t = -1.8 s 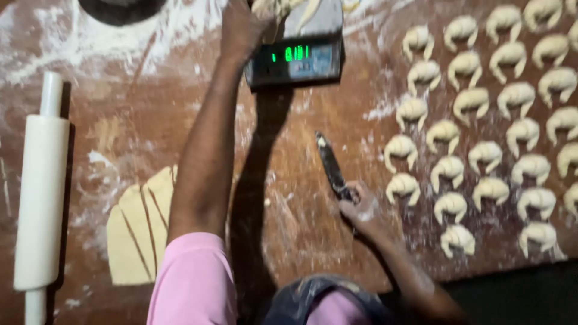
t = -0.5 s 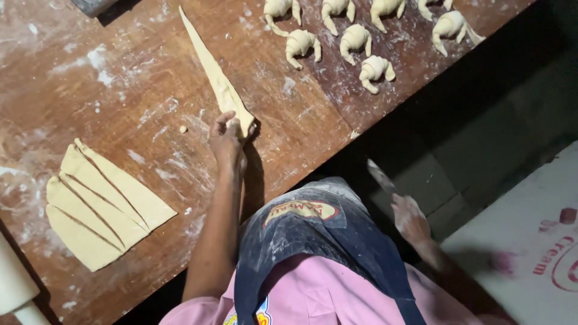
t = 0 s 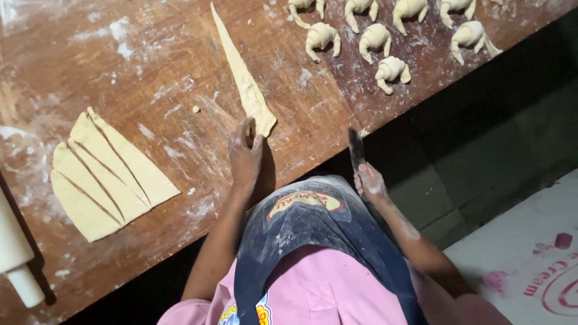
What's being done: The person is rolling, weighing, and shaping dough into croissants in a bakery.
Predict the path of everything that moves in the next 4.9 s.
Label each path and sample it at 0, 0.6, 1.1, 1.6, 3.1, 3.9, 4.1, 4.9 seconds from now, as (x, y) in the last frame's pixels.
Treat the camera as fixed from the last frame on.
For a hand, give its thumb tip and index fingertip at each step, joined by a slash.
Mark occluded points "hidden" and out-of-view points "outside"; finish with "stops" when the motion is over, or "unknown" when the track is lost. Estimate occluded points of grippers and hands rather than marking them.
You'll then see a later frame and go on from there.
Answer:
black-handled knife: (357, 153) (385, 150) (387, 170) (413, 145) (342, 97) (334, 95) stops
croissant dough triangle: (246, 83) (248, 89) (250, 90) (250, 88) (259, 107) (249, 80) (251, 76) (244, 74)
left hand: (260, 136)/(249, 119) (269, 139)/(257, 128) (269, 136)/(256, 127) (272, 136)/(259, 128) (280, 156)/(263, 138) (262, 122)/(254, 120) (253, 118)/(244, 112) (254, 116)/(246, 111)
right hand: (361, 164)/(356, 174) (389, 162)/(383, 169) (393, 185)/(392, 196) (404, 166)/(411, 168) (336, 138)/(346, 111) (277, 110)/(281, 108) (280, 103)/(282, 99) (269, 106)/(269, 98)

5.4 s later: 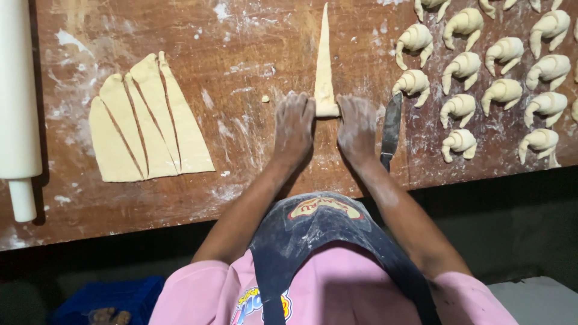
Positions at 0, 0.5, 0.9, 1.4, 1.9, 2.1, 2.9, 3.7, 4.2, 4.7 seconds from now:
croissant dough triangle: (325, 86) (326, 78) (327, 105) (326, 98) (324, 92) (321, 72) (312, 44) (308, 22) (307, 22) (332, 81)
left hand: (296, 121)/(309, 102) (326, 103)/(315, 73) (306, 138)/(315, 124) (333, 135)/(311, 100) (334, 138)/(307, 94) (332, 99)/(301, 58) (324, 73)/(292, 28) (298, 44)/(287, 14) (302, 37)/(294, 27) (328, 93)/(319, 82)
right hand: (347, 118)/(343, 99) (333, 104)/(342, 74) (342, 134)/(339, 117) (327, 129)/(342, 98) (317, 130)/(342, 95) (322, 93)/(343, 55) (320, 66)/(330, 22) (321, 39)/(330, 5) (314, 37)/(325, 10) (333, 98)/(342, 71)

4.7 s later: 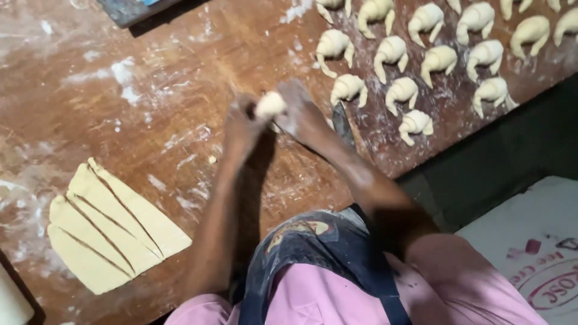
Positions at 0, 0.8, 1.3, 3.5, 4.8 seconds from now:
black-handled knife: (343, 128) (343, 128) (356, 184) (311, 127) (317, 125)
croissant dough triangle: (270, 105) (374, 122) (382, 119) stops
left hand: (272, 114)/(260, 106) (364, 134)/(354, 128) (354, 144)/(363, 136) outside outside
right hand: (279, 116)/(278, 89) (353, 180)/(364, 160) (364, 208)/(365, 184) (314, 149)/(322, 126) (317, 146)/(328, 125)

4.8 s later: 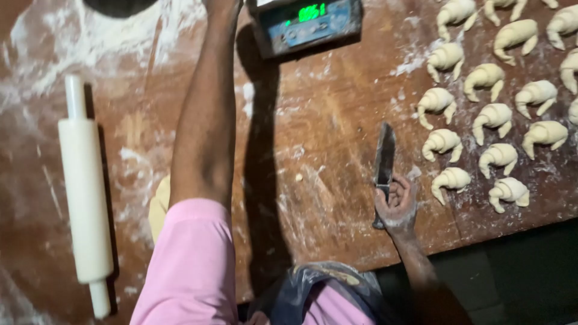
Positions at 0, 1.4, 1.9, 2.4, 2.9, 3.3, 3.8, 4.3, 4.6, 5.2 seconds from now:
black-handled knife: (384, 173) (397, 168) (384, 174) (235, 146) (188, 132) (210, 146) (210, 146) (210, 146) (210, 146) (221, 153)
wide rounded dough wedge: (157, 217) (180, 214) (110, 192) (197, 105) (175, 112) stops
small dough offcut: hidden hidden hidden hidden (169, 146) (181, 169) outside hidden hidden hidden
left hand: (251, 1)/(241, 5) (174, 241)/(165, 240) (91, 207)/(76, 192) (178, 130)/(169, 124) (166, 149)/(156, 141) (178, 172)/(178, 159) outside outside outside outside
right hand: (380, 192)/(394, 176) (386, 180)/(402, 169) (372, 186)/(383, 172) (240, 171)/(241, 157) (203, 144)/(204, 136) (195, 153)/(193, 136) outside outside outside (231, 144)/(232, 141)

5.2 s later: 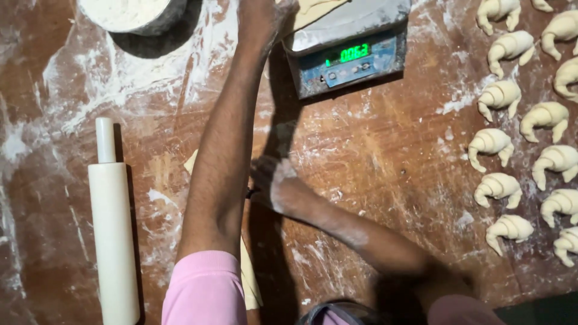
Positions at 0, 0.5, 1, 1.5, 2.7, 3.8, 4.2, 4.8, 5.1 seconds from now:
black-handled knife: (250, 192) (255, 213) (362, 255) (412, 253) (399, 267) (424, 214) stops
croissant dough triangle: (314, 11) (338, 4) (331, 169) (362, 180) (363, 216) (365, 211) (362, 198) (355, 197) (354, 197)
left hand: (295, 4)/outside (298, 16)/outside (322, 132)/(322, 113) (361, 216)/(364, 203) (372, 262)/(365, 253) (361, 248)/(362, 240) (354, 231)/(349, 223) (334, 231)/(341, 217) (338, 222)/(334, 211)
right hand: (266, 189)/(265, 185) (280, 240)/(274, 222) (388, 309)/(383, 284) (408, 321)/(413, 301) (406, 322)/(414, 315) (388, 251)/(389, 247) (383, 224)/(385, 218) (375, 225)/(376, 216) (381, 228)/(377, 213)

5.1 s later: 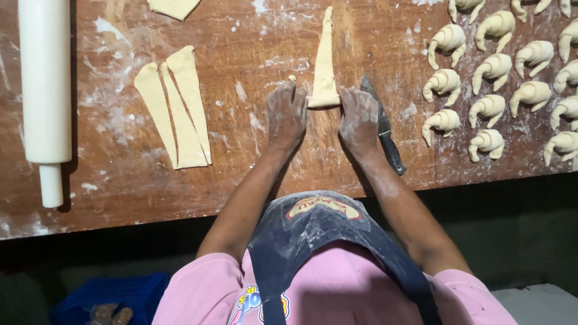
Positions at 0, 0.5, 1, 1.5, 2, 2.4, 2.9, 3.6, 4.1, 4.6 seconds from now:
croissant dough triangle: (324, 74) (320, 71) (316, 72) (316, 66) (316, 46) (318, 40) (317, 9) (316, 5) (317, 5) (328, 38)
left hand: (303, 102)/(301, 90) (329, 126)/(309, 93) (326, 114)/(292, 73) (326, 94)/(293, 54) (328, 69)/(295, 27) (329, 80)/(298, 35) (333, 27)/outside (329, 38)/outside (306, 18)/(296, 3) (329, 48)/(322, 38)
right hand: (344, 108)/(343, 89) (328, 121)/(338, 93) (317, 109)/(340, 71) (316, 91)/(339, 55) (333, 71)/(335, 31) (317, 75)/(335, 35) (335, 25)/outside (328, 41)/outside (326, 20)/outside (334, 54)/(344, 27)

